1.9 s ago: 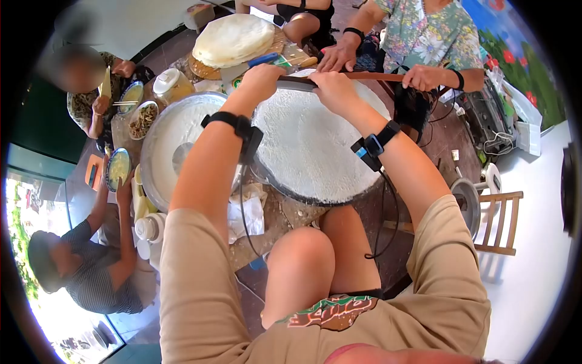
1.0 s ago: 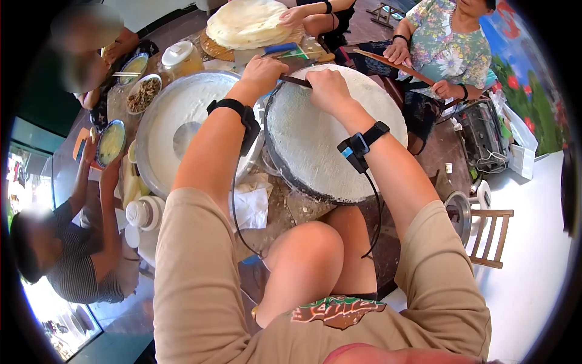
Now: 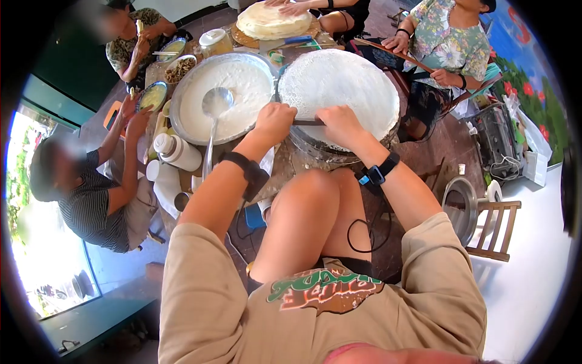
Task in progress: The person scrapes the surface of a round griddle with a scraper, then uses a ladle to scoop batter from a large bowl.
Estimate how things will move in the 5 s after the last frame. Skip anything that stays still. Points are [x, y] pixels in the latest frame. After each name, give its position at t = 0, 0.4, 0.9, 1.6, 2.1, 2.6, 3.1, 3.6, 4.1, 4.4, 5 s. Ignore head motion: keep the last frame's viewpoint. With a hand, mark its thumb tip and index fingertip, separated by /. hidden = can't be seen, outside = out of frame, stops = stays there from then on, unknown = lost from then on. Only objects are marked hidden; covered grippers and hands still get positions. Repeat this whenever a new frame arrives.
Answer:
dark half-round scraper: [307, 123] [324, 142] [360, 119] [336, 63] [350, 117] [313, 55] [326, 81] [336, 140] [360, 76] [344, 83] [344, 141]
left hand: [283, 122]/[288, 120] [301, 139]/[304, 138] [333, 116]/[337, 116] [315, 60]/[321, 61] [324, 110]/[329, 112] [295, 58]/[296, 57] [308, 80]/[309, 81] [317, 140]/[319, 140] [320, 214]/[326, 190] [318, 230]/[331, 214] [338, 205]/[352, 191]
right hand: [327, 122]/[324, 121] [344, 142]/[340, 141] [377, 126]/[374, 122] [351, 67]/[348, 63] [367, 119]/[363, 116] [323, 50]/[318, 49] [341, 80]/[340, 79] [351, 144]/[351, 142] [376, 88]/[368, 79] [364, 96]/[353, 82] [365, 152]/[357, 137]

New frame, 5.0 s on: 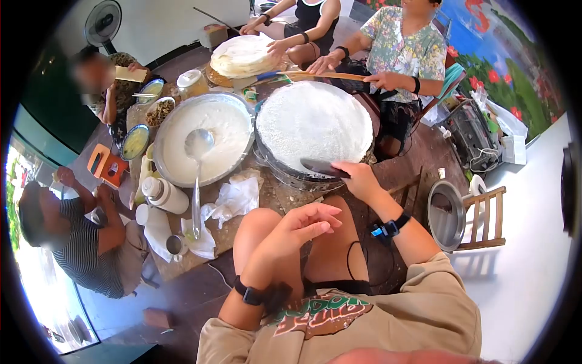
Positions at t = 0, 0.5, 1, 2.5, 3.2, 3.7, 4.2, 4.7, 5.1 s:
dark half-round scraper: [324, 168] [284, 125] [303, 99] [313, 130] [408, 207] [412, 243] [342, 242] [339, 233] [334, 235]
left hand: [327, 228]/[338, 213] [315, 229]/[324, 214] [317, 223]/[326, 209] [316, 224]/[326, 209] [317, 215]/[328, 206] [330, 229]/[338, 219] [327, 226]/[338, 201] [314, 195]/[315, 186] [316, 200]/[313, 187]
right hand: [345, 176]/[335, 163] [291, 127]/[303, 120] [306, 97]/[321, 97] [315, 125]/[319, 119] [417, 197]/[408, 209] [426, 245]/[419, 234] [343, 232]/[326, 233] [343, 226]/[326, 227] [331, 222]/[321, 225]

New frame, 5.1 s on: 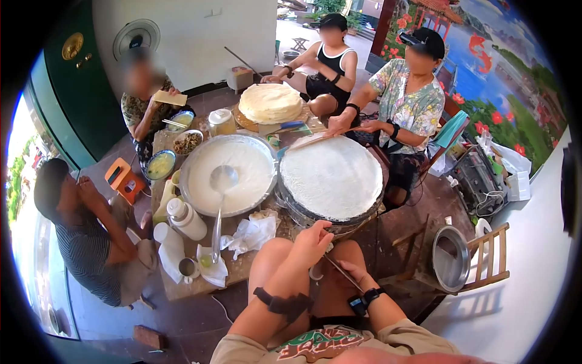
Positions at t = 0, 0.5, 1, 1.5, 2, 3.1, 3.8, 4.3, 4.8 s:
dark half-round scraper: [343, 273] [344, 273] [351, 276] [349, 277] [349, 275] [339, 265] [303, 183] [309, 159] [310, 151]
left hand: [331, 236]/[328, 225] [335, 239]/[334, 227] [338, 243]/[336, 230] [344, 247]/[344, 236] [343, 241]/[342, 228] [324, 226]/[322, 211] [285, 223]/[277, 206] [292, 220]/[286, 205] [280, 218]/[277, 204]
right hand: [341, 261]/[331, 264] [342, 260]/[332, 264] [343, 258]/[330, 263] [345, 261]/[335, 266] [346, 260]/[336, 265] [341, 258]/[329, 251] [305, 182]/[312, 173] [308, 154]/[322, 153] [320, 158]/[312, 148]

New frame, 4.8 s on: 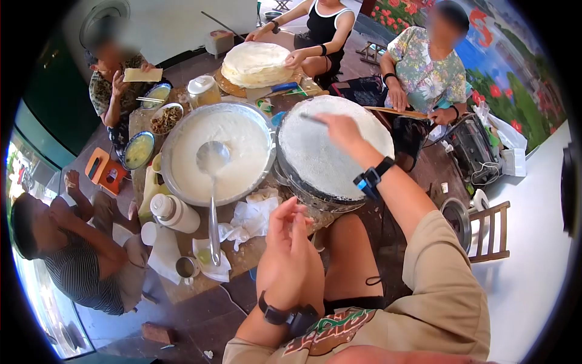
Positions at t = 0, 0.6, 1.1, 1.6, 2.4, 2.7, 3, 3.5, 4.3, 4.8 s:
dark half-round scraper: [316, 119] [328, 171] [365, 210] [385, 247] [373, 249] [373, 248] [371, 244] [370, 246] [369, 244] [366, 242]
left hand: [300, 217]/[294, 199] [297, 218]/[292, 202] [294, 215]/[285, 198] [310, 210]/[303, 194] stops
right hand: [329, 127]/[318, 116] [338, 184]/[316, 174] [385, 221]/[370, 202] [395, 236]/[381, 239] [378, 235]/[368, 239] [379, 237]/[368, 240] [377, 234]/[366, 237] [374, 234]/[368, 243] stops

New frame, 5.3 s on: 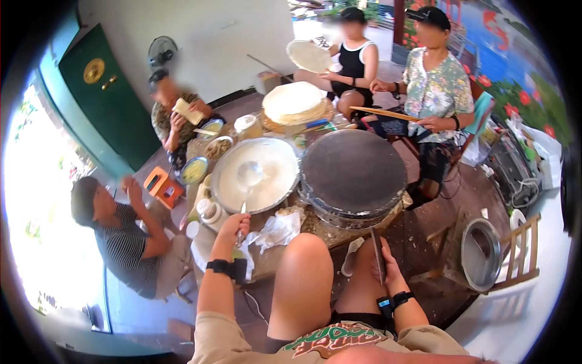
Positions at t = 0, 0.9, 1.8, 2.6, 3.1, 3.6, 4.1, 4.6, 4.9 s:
long metal ladle: [247, 193] [226, 148] [243, 180] [239, 181] [239, 181] [239, 181] [239, 177] [239, 176] [243, 182]
left hand: [248, 214]/[245, 217] [222, 184]/[222, 187] [239, 211]/[236, 220] [235, 213]/[229, 216] [236, 214]/[227, 214] [237, 214]/[226, 214] [232, 214]/[225, 213] [230, 214]/[225, 213] [231, 217]/[230, 215]

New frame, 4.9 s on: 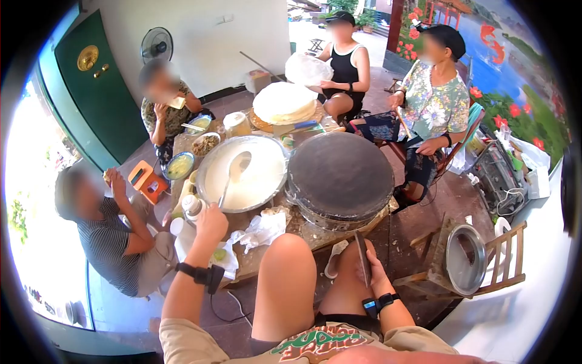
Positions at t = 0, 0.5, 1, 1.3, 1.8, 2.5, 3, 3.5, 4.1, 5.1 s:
dark half-round scraper: [364, 258] [363, 259] [356, 253] [352, 253] [353, 253] [354, 254] [354, 253] [342, 255] [337, 247] [248, 167]
long metal ladle: [230, 179] [242, 190] [238, 192] [242, 189] [239, 187] [237, 184] [239, 185] [234, 188] [237, 195] [230, 191]
left hand: [218, 214]/[216, 212] [232, 218]/[227, 221] [233, 205]/[231, 209] [232, 204]/[232, 210] [228, 205]/[229, 210] [226, 203]/[229, 208] [225, 202]/[230, 207] [227, 213]/[228, 217] [232, 210]/[235, 216] [227, 219]/[225, 225]
right hand: [369, 250]/[362, 259] [368, 248]/[364, 261] [361, 250]/[355, 255] [359, 251]/[350, 244] [361, 253]/[352, 243] [361, 253]/[352, 244] [360, 252]/[352, 243] [350, 253]/[344, 239] [343, 246]/[341, 231] [249, 161]/[254, 152]

